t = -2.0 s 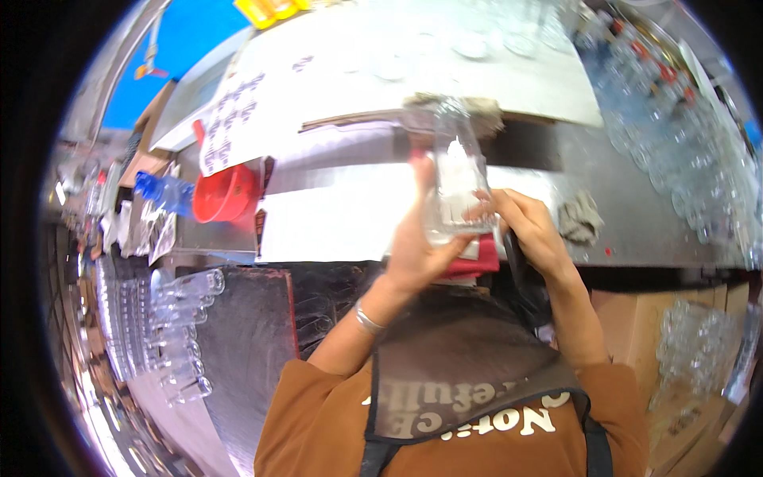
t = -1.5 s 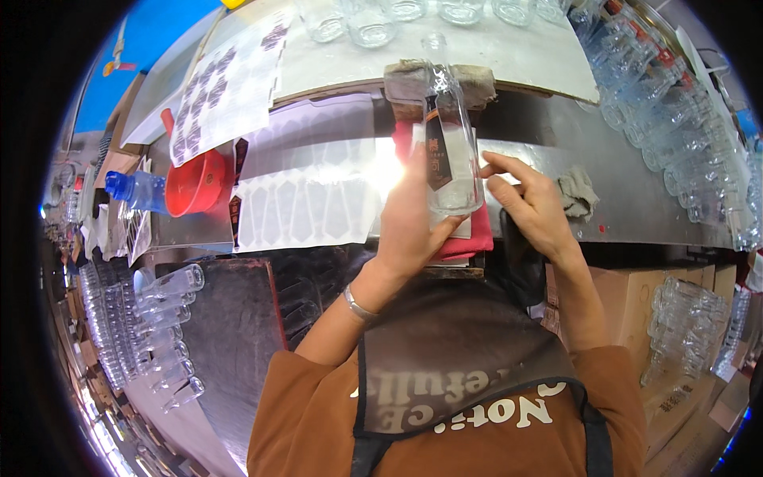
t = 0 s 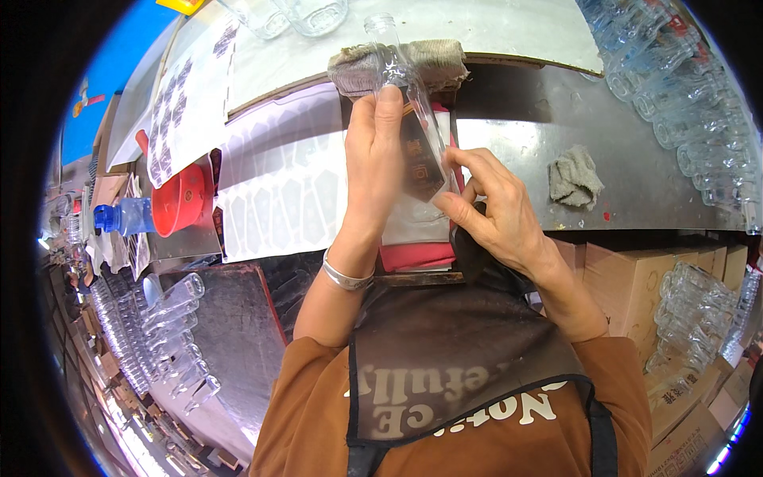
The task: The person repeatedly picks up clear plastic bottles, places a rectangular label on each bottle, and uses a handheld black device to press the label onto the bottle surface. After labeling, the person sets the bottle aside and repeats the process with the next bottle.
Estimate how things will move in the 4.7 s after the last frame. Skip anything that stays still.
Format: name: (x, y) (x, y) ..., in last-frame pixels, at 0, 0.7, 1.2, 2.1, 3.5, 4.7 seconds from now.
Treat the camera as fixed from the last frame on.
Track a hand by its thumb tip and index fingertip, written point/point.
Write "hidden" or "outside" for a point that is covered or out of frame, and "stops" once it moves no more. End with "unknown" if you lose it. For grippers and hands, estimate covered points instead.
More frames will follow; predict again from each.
clear glass bottle: (409, 125) (408, 121) (408, 120) (419, 130) (435, 122) (442, 124)
black squeegee card: (467, 244) (467, 242) (467, 239) (413, 244) (488, 255) hidden
clear barcode label: hidden hidden hidden hidden (144, 184) (159, 164)
left hand: (384, 88)/(401, 100) (407, 82)/(403, 98) (387, 77)/(413, 91) (427, 216)/(350, 144) (422, 214)/(363, 147) (172, 168)/(168, 164)
right hand: (440, 196)/(449, 157) (441, 193)/(449, 152) (441, 191)/(449, 150) (432, 224)/(407, 216) (466, 203)/(468, 168) (506, 180)/(503, 163)

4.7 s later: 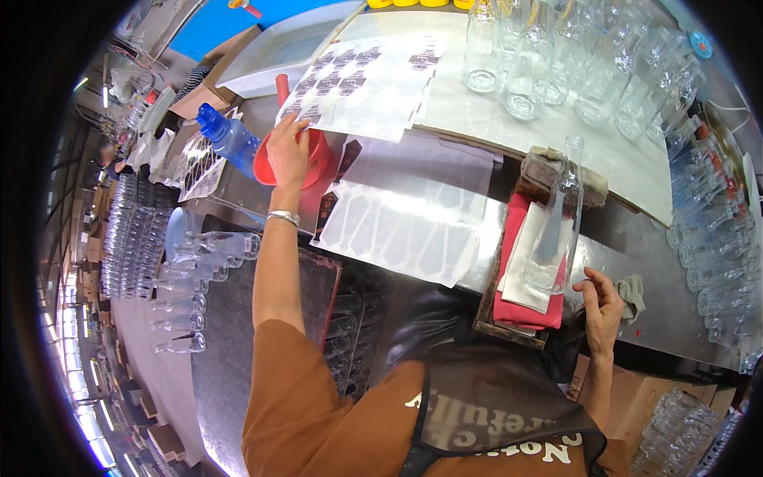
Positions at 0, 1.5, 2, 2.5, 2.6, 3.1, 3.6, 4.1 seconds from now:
black squeegee card: hidden hidden (571, 323) (563, 304) (568, 299) (563, 293) stops
clear barcode label: (298, 117) (582, 185) (599, 238) (578, 238) (579, 241) stops
left hand: (305, 129)/(304, 123) (539, 180)/(546, 172) (552, 266)/(568, 246) (541, 248)/(557, 209) (541, 242)/(554, 204) (549, 243)/(557, 206) (545, 248)/(557, 209) (546, 250)/(558, 212)
right hand: (586, 283)/(586, 271) (541, 303)/(566, 261) (569, 277)/(573, 257) (560, 250)/(561, 226) (566, 244)/(561, 225) (559, 240)/(562, 220) stops

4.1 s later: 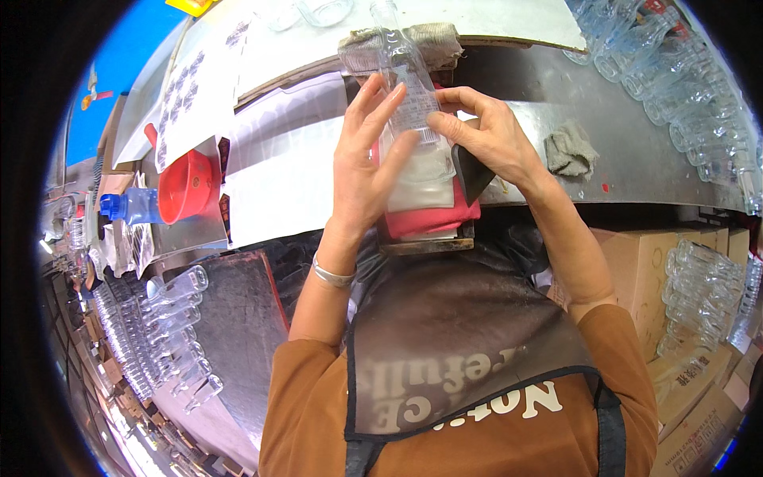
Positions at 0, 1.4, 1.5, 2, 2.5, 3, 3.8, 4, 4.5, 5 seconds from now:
black squeegee card: (473, 174) (477, 97) (478, 97) (433, 85) (404, 91) (426, 136) (454, 54) (450, 196) (390, 67) (433, 154)
left hand: (414, 136)/(403, 89) (418, 139)/(408, 90) (418, 139)/(408, 90) (423, 142)/(376, 78) (421, 174)/(342, 112) (436, 179)/(365, 107) (419, 186)/(378, 108) (418, 186)/(378, 113) (420, 193)/(367, 124) (323, 49)/(300, 18)
right hand: (429, 121)/(433, 99) (484, 80)/(472, 64) (484, 81)/(472, 64) (442, 73)/(433, 49) (427, 114)/(400, 99) (439, 141)/(421, 124) (465, 66)/(460, 49) (478, 198)/(462, 184) (402, 92)/(398, 76) (457, 163)/(440, 148)

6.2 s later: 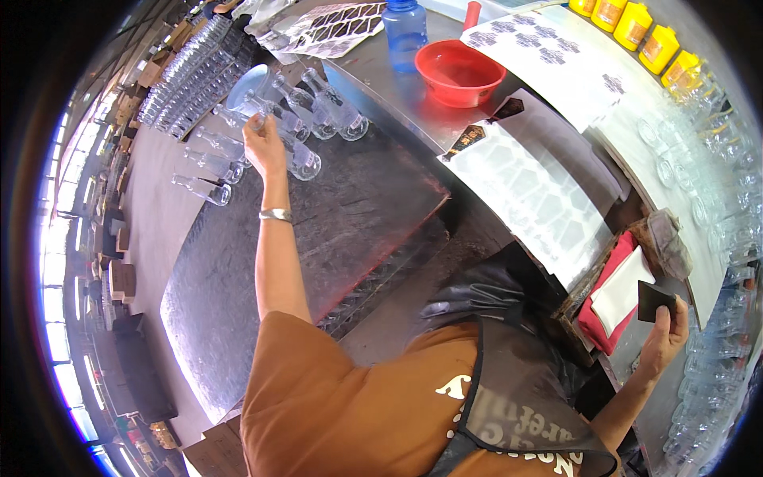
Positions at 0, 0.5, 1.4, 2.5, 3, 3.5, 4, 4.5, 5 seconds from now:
clear glass bottle: (290, 150) (284, 139) (296, 131) stops
clear glass bottle: hidden hidden (734, 232) (655, 276) (655, 270) (651, 277) stops
black squeegee card: (655, 303) (645, 295) (747, 232) (606, 350) (603, 347) (622, 371) (630, 373) (622, 376) (621, 374)
black and gold tie-shaped label: (507, 110) (507, 110) (507, 110) (507, 110) (507, 110) (507, 110) (517, 104) (529, 154) (515, 211)
left hand: (271, 114)/(258, 116) (261, 109)/(240, 116) (646, 245)/(665, 221) (635, 281)/(637, 245) (635, 273)/(628, 254) (551, 131)/(542, 96) (525, 114)/(513, 105) (552, 198)/(548, 165) (505, 240)/(520, 233)
right hand: (660, 309)/(666, 296) (649, 300)/(655, 283) (762, 203)/outside (627, 308)/(637, 291) (620, 307)/(641, 294) (648, 339)/(650, 322) (657, 344)/(655, 332) (652, 347)/(651, 336) (648, 346)/(647, 336)

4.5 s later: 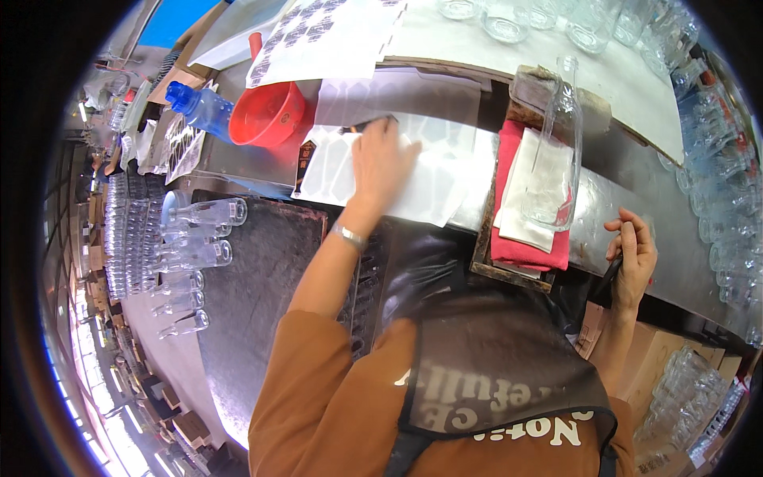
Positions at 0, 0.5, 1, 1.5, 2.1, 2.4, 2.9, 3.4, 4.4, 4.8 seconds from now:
black squeegee card: (609, 274) (606, 273) (603, 271) (592, 209) (577, 195) (574, 193) (577, 259) (567, 255) stops
black and gold tie-shaped label: (370, 124) (388, 186) (572, 110) (556, 167) (556, 172) (554, 171) (551, 165) (551, 162) (555, 164) (559, 167)
left hand: (415, 145)/(392, 120) (391, 220)/(397, 206) (554, 152)/(572, 136) (558, 173)/(574, 136) (549, 167)/(561, 114) (549, 162)/(560, 111) (534, 182)/(522, 134) (536, 185)/(524, 137) (534, 183)/(521, 133) (552, 154)/(566, 109)
right hand: (627, 224)/(620, 210) (621, 225)/(615, 213) (616, 219)/(609, 207) (591, 140)/(575, 135) (569, 121)/(561, 130) (567, 118)/(560, 128) (568, 188)/(558, 172) (560, 189)/(559, 173) (571, 187)/(557, 175) (562, 191)/(557, 174)

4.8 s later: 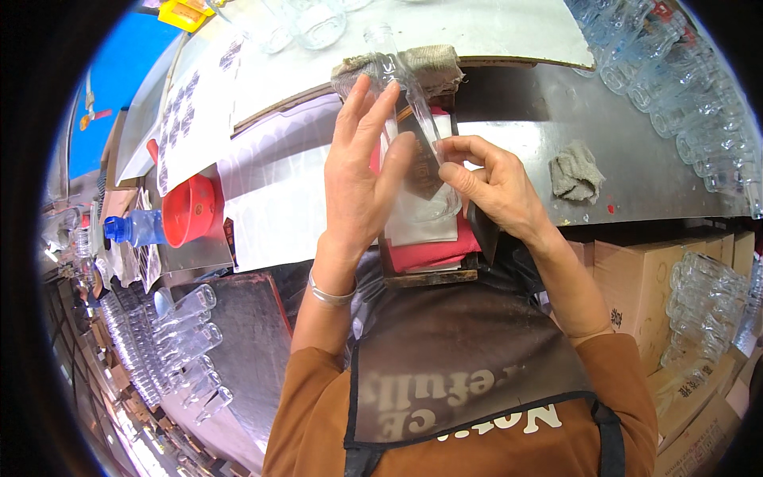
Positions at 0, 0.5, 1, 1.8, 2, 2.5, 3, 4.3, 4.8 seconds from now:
black squeegee card: (482, 229) (481, 232) (475, 95) (422, 119) (424, 99) (427, 56) (447, 229) (479, 152) (469, 147)
left hand: (408, 140)/(396, 86) (407, 140)/(395, 91) (406, 140)/(363, 82) (367, 137)/(299, 97) (303, 152)/(274, 119) (428, 224)/(353, 134) (427, 222)/(360, 140) (374, 77)/(394, 113) (377, 85)/(407, 101)
right hand: (440, 171)/(439, 150) (440, 173)/(441, 149) (484, 75)/(470, 65) (424, 124)/(397, 116) (426, 184)/(395, 182) (436, 69)/(423, 47) (487, 241)/(463, 231) (412, 77)/(429, 122) (394, 81)/(433, 123)

